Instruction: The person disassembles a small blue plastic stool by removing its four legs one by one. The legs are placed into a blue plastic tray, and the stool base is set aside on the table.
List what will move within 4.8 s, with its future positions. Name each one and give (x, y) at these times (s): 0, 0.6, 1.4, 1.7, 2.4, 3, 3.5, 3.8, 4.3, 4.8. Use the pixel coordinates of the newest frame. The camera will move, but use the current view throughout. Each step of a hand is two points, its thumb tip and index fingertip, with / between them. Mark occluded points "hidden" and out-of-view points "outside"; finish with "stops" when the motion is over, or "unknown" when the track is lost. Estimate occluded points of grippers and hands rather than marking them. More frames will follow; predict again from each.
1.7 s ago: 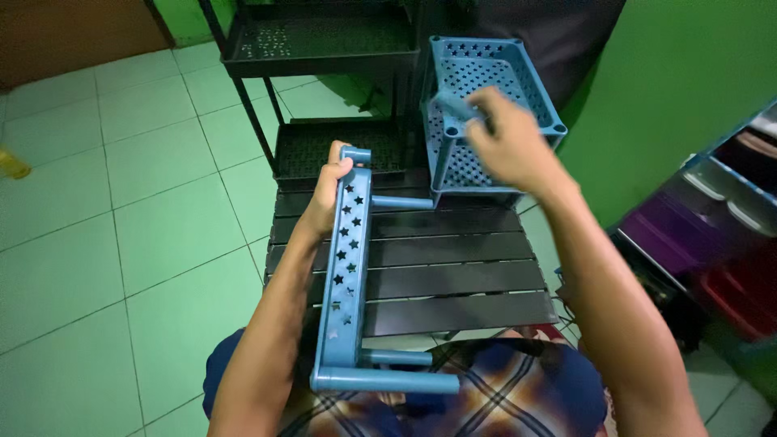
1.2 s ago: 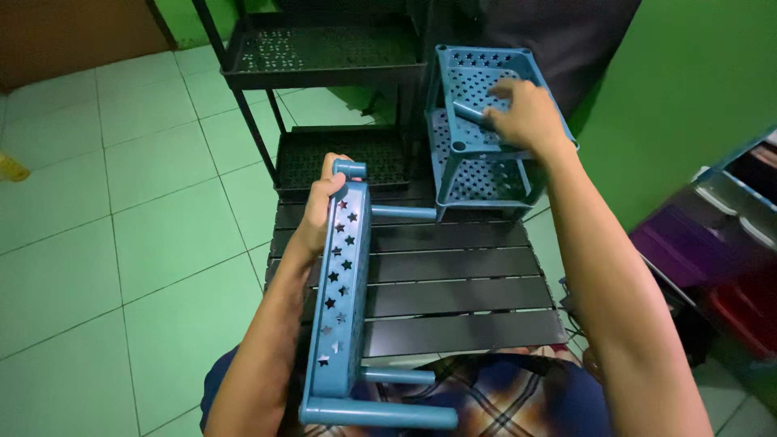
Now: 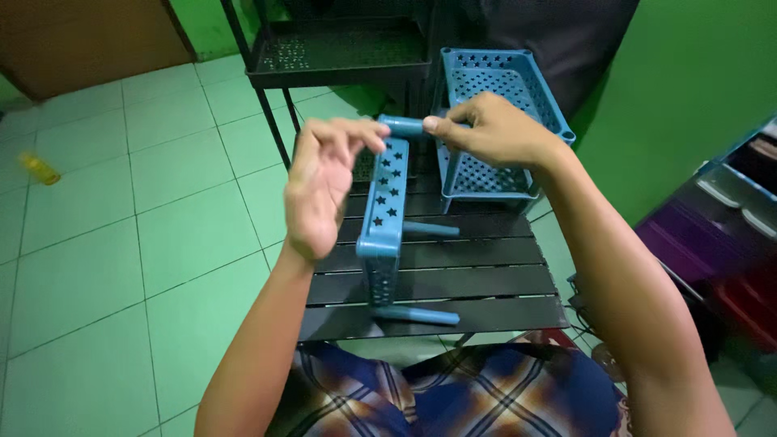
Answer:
blue plastic stool base with star holes: (385, 218) (393, 227) (397, 229) (392, 226) (394, 229) (391, 228) (395, 226) (391, 228) (384, 227) (381, 226)
blue plastic leg: (425, 127) (434, 142) (442, 145) (438, 142) (439, 147) (438, 146) (438, 140) (431, 144) stops
blue plastic leg: (429, 229) (429, 243) (430, 241) (429, 239) (429, 241) (429, 247) (429, 242) stops
left hand: (322, 159)/(344, 156) (390, 141)/(404, 126) (394, 140)/(409, 134) (388, 137)/(404, 130) (389, 139)/(404, 133) (390, 141)/(405, 133) (389, 141)/(403, 131) (389, 141)/(402, 134) (383, 140)/(399, 134) (382, 138)/(397, 132)
right hand: (428, 127)/(454, 156) (427, 134)/(442, 165) (457, 132)/(465, 131) (450, 122)/(459, 146) (451, 139)/(456, 126) (435, 124)/(438, 149) (424, 139)/(461, 153) (427, 138)/(450, 167) (429, 148)/(454, 165) (443, 132)/(461, 166)

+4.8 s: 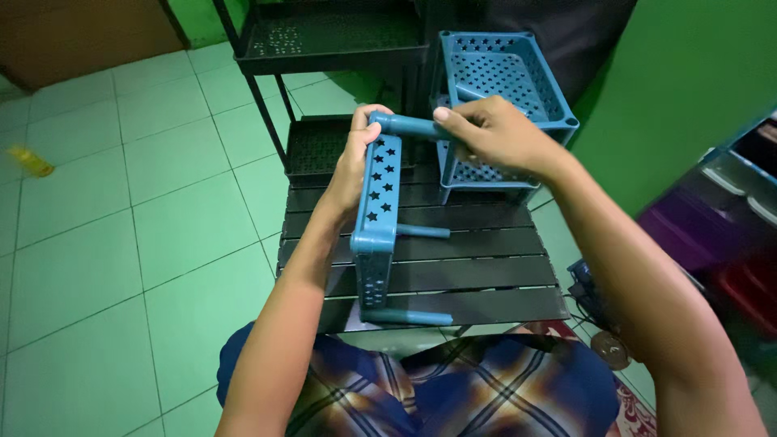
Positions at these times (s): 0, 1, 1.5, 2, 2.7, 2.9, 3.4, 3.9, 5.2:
right hand: (439, 118)/(459, 153) (442, 136)/(459, 136) (438, 137)/(452, 123) (434, 142)/(449, 125) (436, 128)/(444, 122) (436, 137)/(446, 124) (436, 143)/(449, 122) (440, 146)/(452, 115) (435, 134)/(443, 116)

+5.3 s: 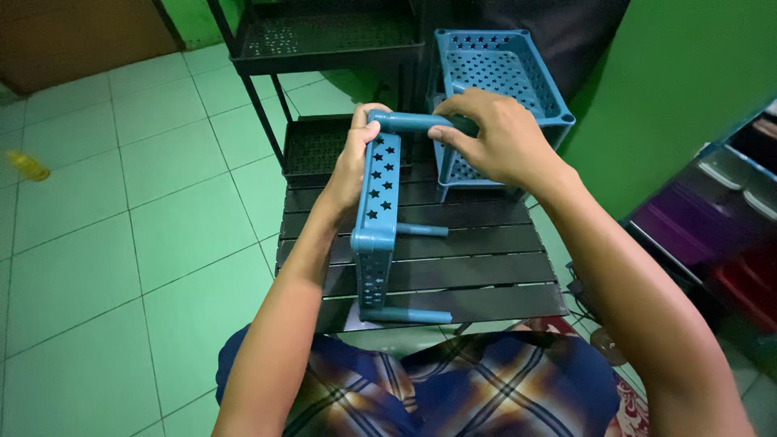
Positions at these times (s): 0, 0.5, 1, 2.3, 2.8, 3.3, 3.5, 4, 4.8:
blue plastic leg: (432, 124) (428, 124) (432, 124) (428, 124) (424, 125) (423, 127) (437, 120) (508, 65) (489, 83)
right hand: (433, 137)/(442, 115) (430, 138)/(444, 120) (434, 139)/(448, 115) (430, 138)/(441, 110) (429, 142)/(436, 112) (426, 135)/(428, 109) (445, 141)/(453, 116) (518, 87)/(522, 61) (483, 111)/(484, 107)

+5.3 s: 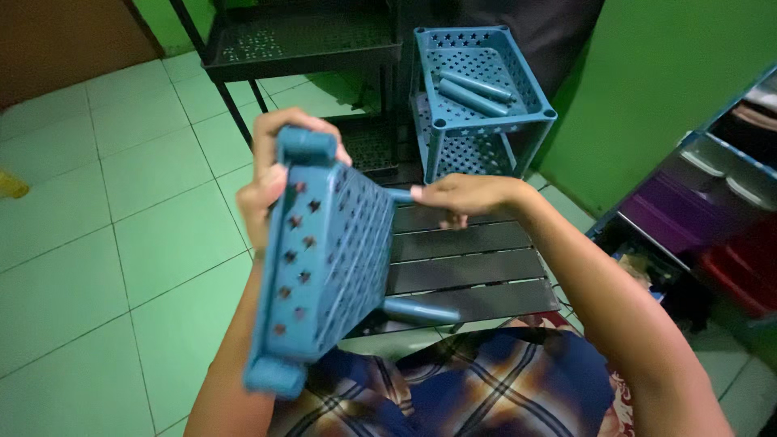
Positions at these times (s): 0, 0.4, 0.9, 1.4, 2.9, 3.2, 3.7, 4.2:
blue plastic stool base with star holes: (322, 255) (338, 246) (362, 239) (370, 248) (375, 242) (372, 250) stops
blue plastic leg: (413, 198) (432, 130) (419, 119) (419, 139) (414, 124) (415, 137) (412, 139) (410, 142)
blue plastic leg: (421, 312) (424, 228) (424, 191) (427, 187) (424, 167) (421, 177) (420, 180) (418, 187)
left hand: (279, 176)/(312, 135) (226, 215)/(333, 204) (361, 124)/(366, 96) (367, 135)/(380, 133) (363, 129)/(375, 116) (365, 132)/(380, 129) (363, 134)/(379, 136) (361, 137)/(375, 136)
right hand: (418, 195)/(425, 207) (435, 136)/(433, 155) (423, 130)/(429, 139) (413, 149)/(419, 147) (419, 94)/(449, 137) (422, 105)/(453, 164) (425, 118)/(442, 141) (398, 134)/(431, 176)

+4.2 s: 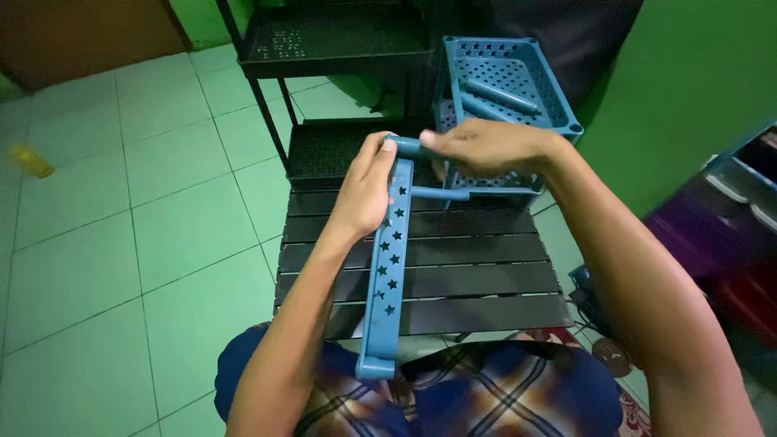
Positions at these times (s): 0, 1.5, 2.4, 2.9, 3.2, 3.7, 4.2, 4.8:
right hand: (423, 141)/(452, 183) (427, 167)/(448, 152) (428, 171)/(448, 148) (430, 159)/(445, 178) (425, 166)/(432, 137) (435, 165)/(447, 151) (429, 167)/(442, 147) (434, 168)/(445, 142)

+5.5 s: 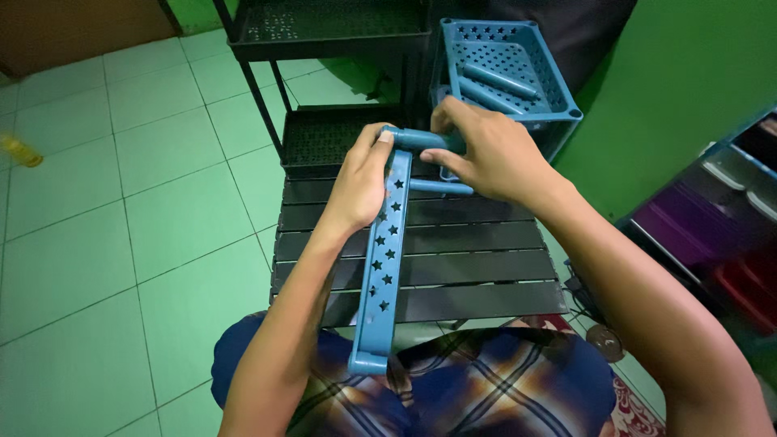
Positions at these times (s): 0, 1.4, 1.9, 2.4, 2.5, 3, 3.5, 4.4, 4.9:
blue plastic stool base with star holes: (384, 249) (362, 262) (387, 224) (397, 209) (401, 212) (397, 215) (392, 208) (386, 204) (393, 207)
blue plastic leg: (432, 141) (484, 77) (484, 77) (484, 77) (484, 77) (484, 77) (484, 77) hidden hidden
blue plastic leg: (441, 187) (441, 179) (441, 119) (440, 115) (442, 115) (435, 120) (429, 113) stops
left hand: (384, 132)/(400, 134) (362, 138)/(386, 134) (355, 227)/(390, 179) (388, 120)/(386, 92) (401, 126)/(402, 94) (394, 130)/(408, 100) (386, 123)/(397, 85) (380, 118)/(392, 90) (386, 118)/(398, 90)
right hand: (422, 156)/(439, 123) (493, 79)/(499, 110) (456, 111)/(461, 146) (457, 111)/(472, 138) (456, 111)/(469, 137) (440, 93)/(471, 142) (444, 97)/(463, 114) (431, 88)/(458, 134) (436, 105)/(444, 106)

